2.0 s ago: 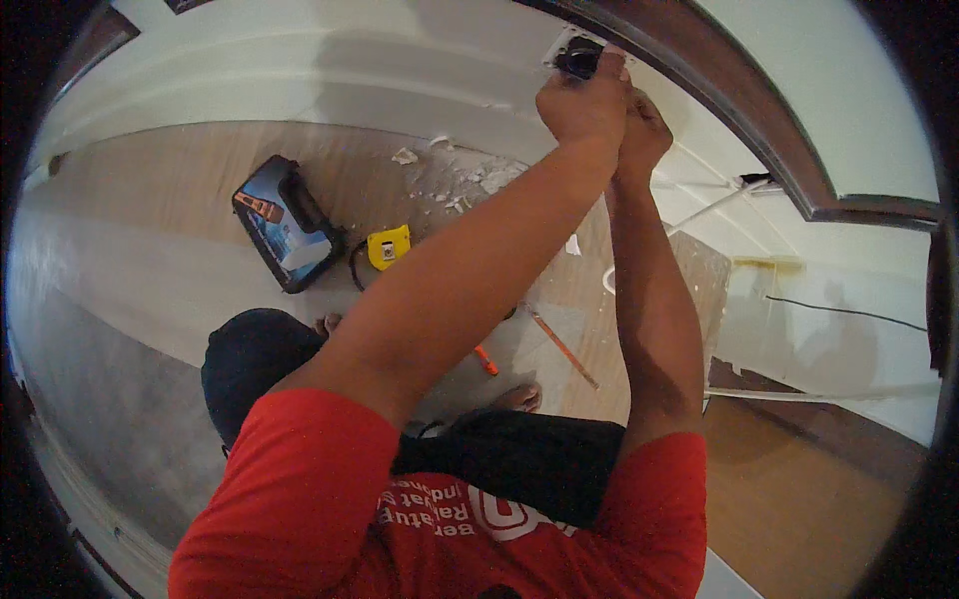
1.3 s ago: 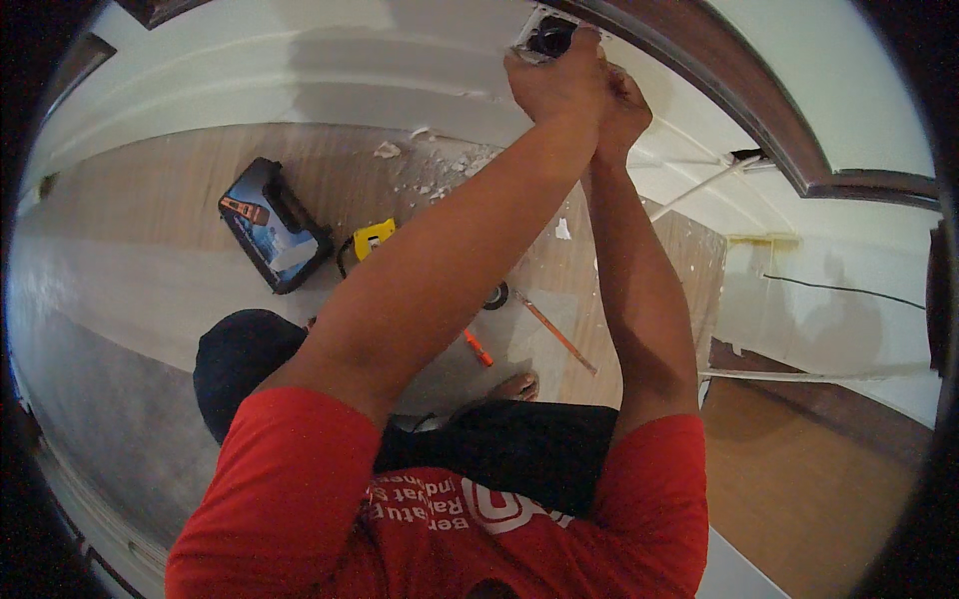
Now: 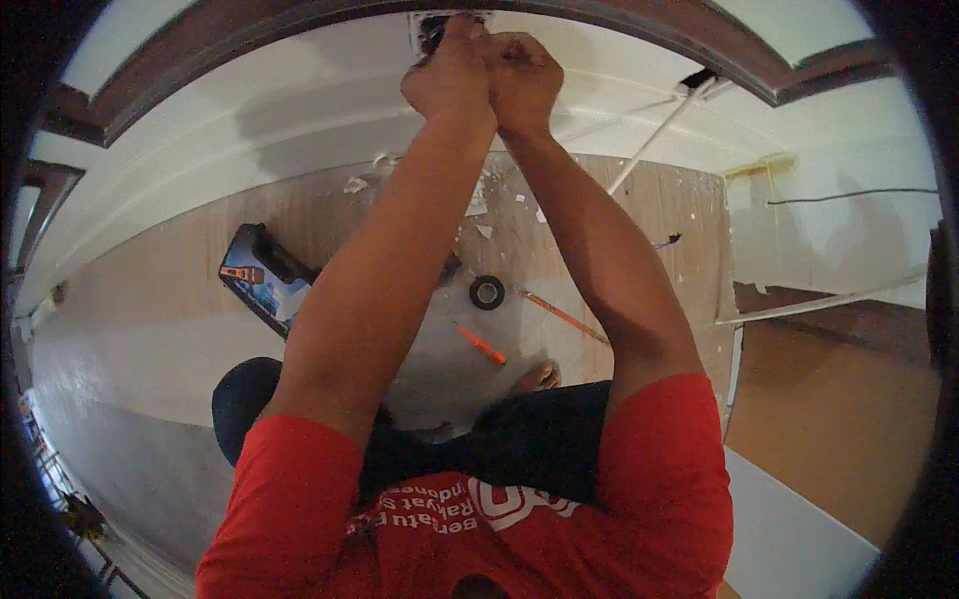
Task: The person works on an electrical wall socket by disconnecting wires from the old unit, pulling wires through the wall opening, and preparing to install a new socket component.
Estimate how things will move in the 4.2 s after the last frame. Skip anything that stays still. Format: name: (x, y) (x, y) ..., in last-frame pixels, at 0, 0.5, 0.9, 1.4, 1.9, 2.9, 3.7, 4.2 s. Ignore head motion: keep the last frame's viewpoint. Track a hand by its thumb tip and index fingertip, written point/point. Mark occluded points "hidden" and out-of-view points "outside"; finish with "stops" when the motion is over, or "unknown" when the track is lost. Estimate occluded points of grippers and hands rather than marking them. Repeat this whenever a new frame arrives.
white and dark gray electrical socket: (439, 33) (444, 35) (450, 36) (450, 32) (447, 34) (457, 48) (456, 40) (453, 52)
left hand: (463, 20)/(466, 40) (466, 21)/(467, 46) (465, 21)/(464, 46) (468, 18)/(467, 44) (467, 23)/(471, 46) (423, 29)/(432, 30) (416, 36)/(429, 44) (416, 75)/(425, 69)
right hand: (478, 33)/(486, 52) (481, 37)/(487, 58) (482, 34)/(493, 53) (485, 38)/(494, 47) (471, 42)/(498, 56) (490, 12)/(490, 44) (498, 44)/(488, 58) (498, 62)/(488, 67)

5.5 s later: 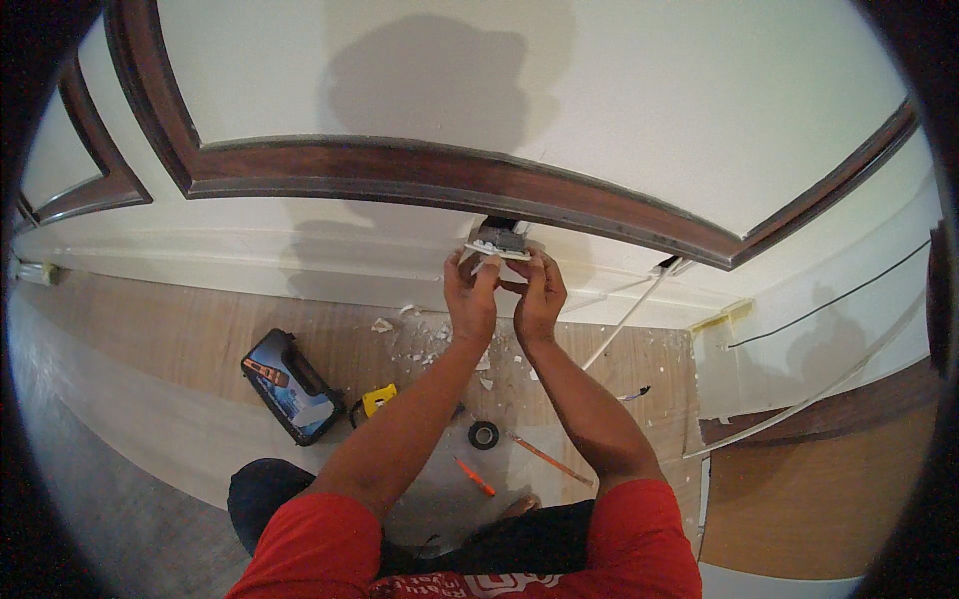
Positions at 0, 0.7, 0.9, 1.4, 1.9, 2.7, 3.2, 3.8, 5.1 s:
white and dark gray electrical socket: (499, 244) (501, 233) (500, 232) (496, 232) (494, 235) (504, 236) (515, 243) (521, 249) (510, 238)
left hand: (489, 260)/(470, 245) (474, 232)/(477, 242) (472, 230)/(480, 237) (469, 228)/(481, 245) (464, 231)/(479, 240) (467, 241)/(480, 242) (479, 251)/(495, 251) (484, 255)/(498, 253) (474, 250)/(489, 246)
right hand: (539, 259)/(526, 247) (526, 239)/(521, 238) (526, 239)/(522, 237) (518, 236)/(520, 237) (521, 233)/(518, 245) (537, 229)/(533, 237) (554, 244)/(551, 241) (565, 251)/(558, 249) (541, 244)/(541, 240)

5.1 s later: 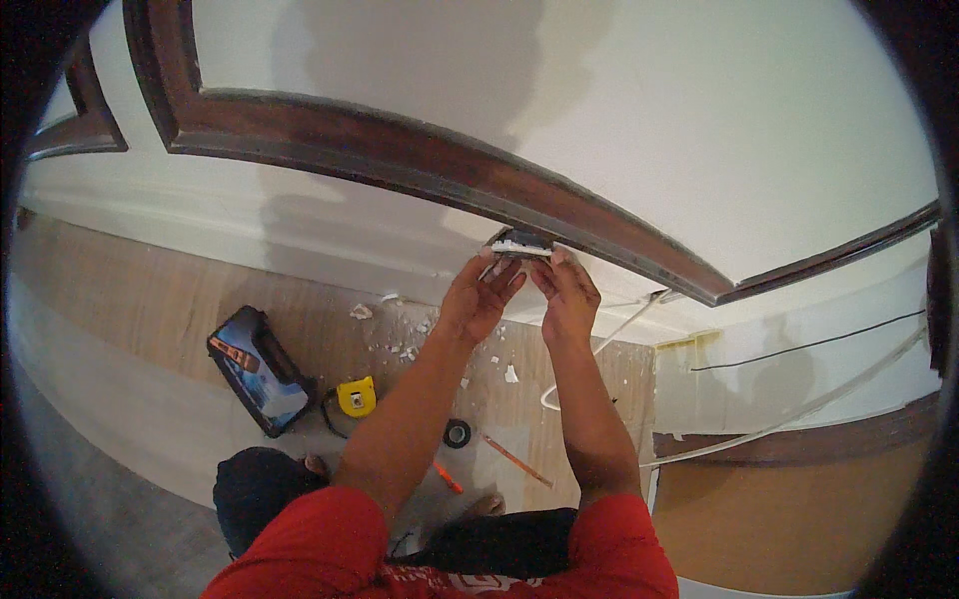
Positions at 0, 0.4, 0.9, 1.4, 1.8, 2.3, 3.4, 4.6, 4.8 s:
white and dark gray electrical socket: (523, 246) (523, 253) (522, 256) (506, 293) (510, 301) (475, 315) (418, 272) hidden hidden
orange hacksaw blade: (517, 460) (517, 460) (517, 460) (517, 460) (515, 453) (512, 466) (542, 374) (511, 351) (509, 354)
left hand: (483, 252)/(497, 249) (487, 258)/(499, 254) (478, 256)/(502, 251) (476, 267)/(514, 283) (513, 263)/(521, 287) (475, 264)/(485, 297) (422, 192)/(430, 220) (427, 157)/(423, 175) (422, 176)/(419, 191)
right hand: (556, 258)/(554, 253) (562, 268)/(558, 258) (547, 283)/(550, 270) (529, 325)/(530, 308) (494, 442)/(503, 435) (494, 459)/(496, 457) (532, 262)/(516, 265) (512, 235)/(508, 242) (514, 233)/(509, 241)

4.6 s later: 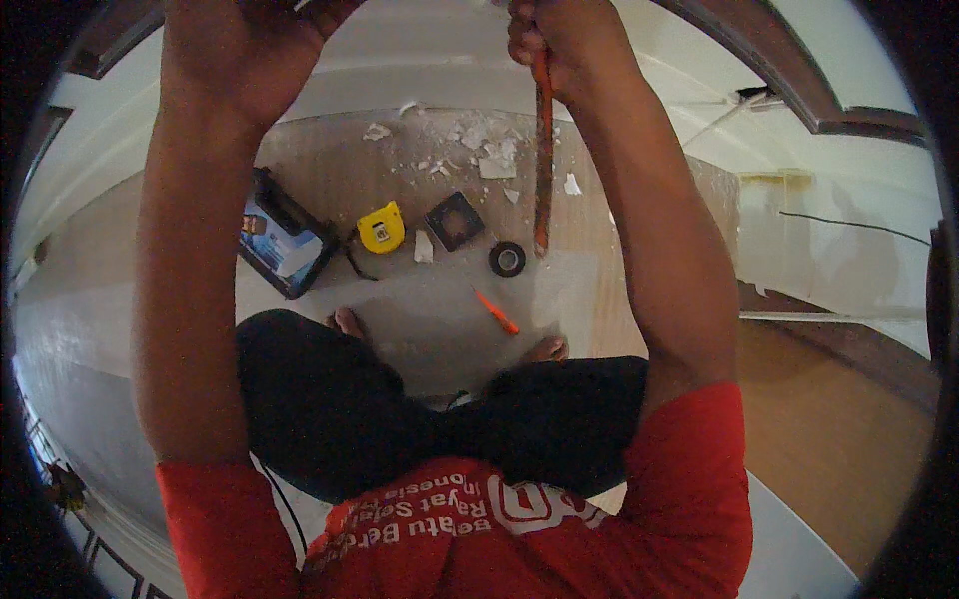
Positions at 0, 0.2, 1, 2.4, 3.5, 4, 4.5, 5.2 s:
orange hacksaw blade: (544, 127) (544, 134) (532, 123) (523, 121) (573, 139) (555, 118) (556, 125) (572, 130)
right hand: outside outside outside (509, 16)/(488, 18) (536, 23)/(531, 25) (523, 9)/(517, 6) (517, 16)/(515, 10) (518, 16)/(516, 18)

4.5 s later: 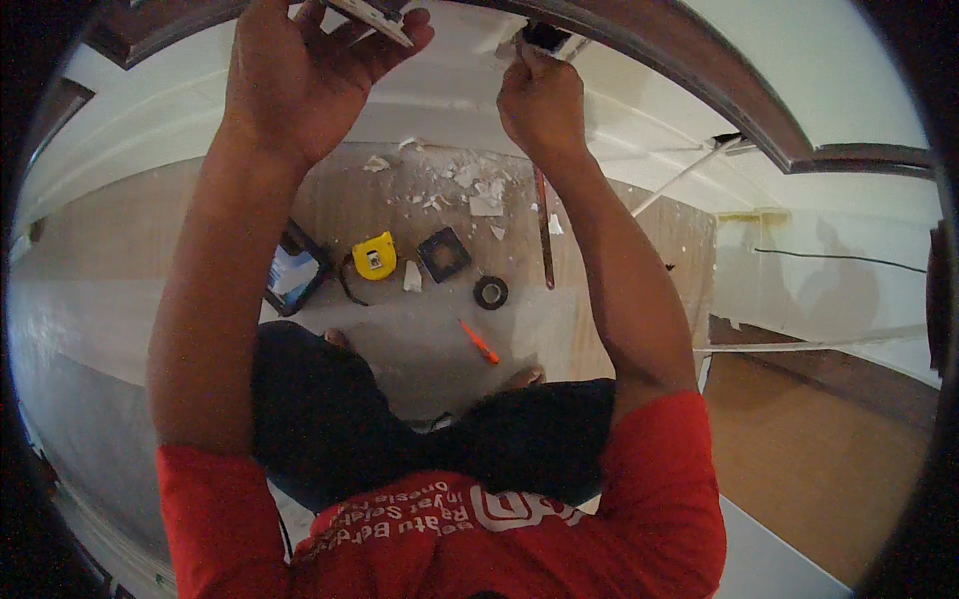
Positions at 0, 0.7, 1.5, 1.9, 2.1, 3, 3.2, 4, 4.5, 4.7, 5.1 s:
white and dark gray electrical socket: (372, 15) (370, 14) (378, 9) (385, 6) (385, 6) outside outside outside outside outside outside
orange hacksaw blade: (539, 171) (552, 175) (549, 166) (556, 166) (558, 169) (561, 183) (561, 184) (552, 187) (505, 163) (482, 160) (475, 145)
right hand: (513, 66)/(512, 59) (513, 67)/(512, 67) (516, 59)/(514, 60) (518, 63)/(515, 60) (517, 68)/(516, 68) (512, 74)/(510, 69) (511, 71)/(508, 62) (519, 79)/(520, 79) (505, 60)/(499, 64) (503, 62)/(496, 62) (503, 51)/(499, 54)

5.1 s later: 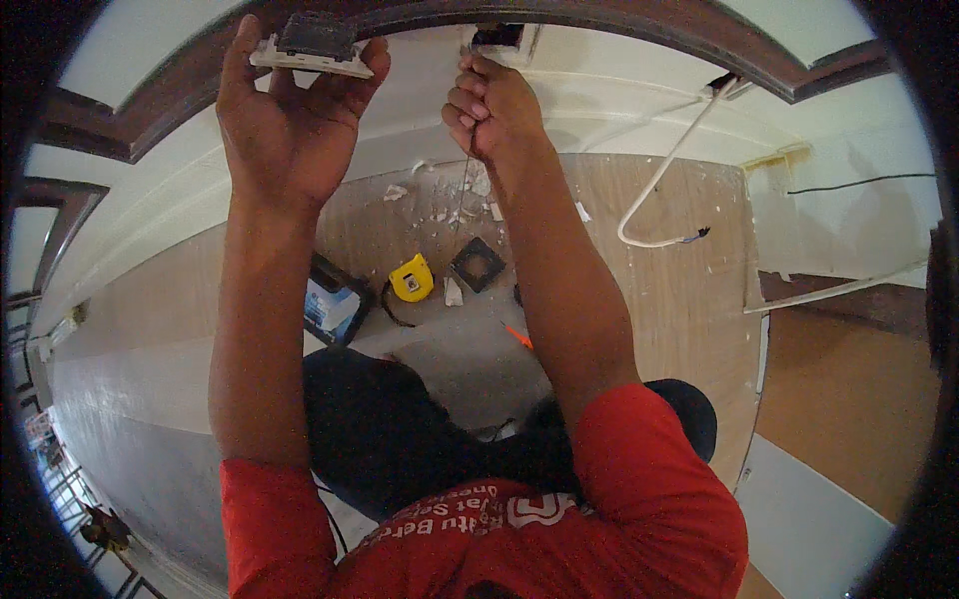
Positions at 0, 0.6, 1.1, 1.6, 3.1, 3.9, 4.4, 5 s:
white and dark gray electrical socket: (315, 46) (321, 48) (322, 45) (323, 50) (339, 43) (335, 45) (333, 46) (319, 54)
orange hacksaw blade: (469, 156) (474, 167) (470, 164) (465, 157) (470, 157) (468, 160) (511, 166) (468, 171)
left hand: (244, 21)/(300, 0) (261, 9)/outside (257, 9)/outside (259, 29)/(318, 4) (266, 19)/(336, 14) (263, 25)/outside (259, 21)/(337, 8) (249, 26)/(329, 15)
right hand: (469, 60)/(465, 64) (468, 64)/(465, 65) (472, 50)/(468, 54) (473, 44)/(467, 50) (473, 52)/(469, 55) (470, 36)/(470, 44) (510, 53)/(508, 51) (468, 43)/(464, 49)

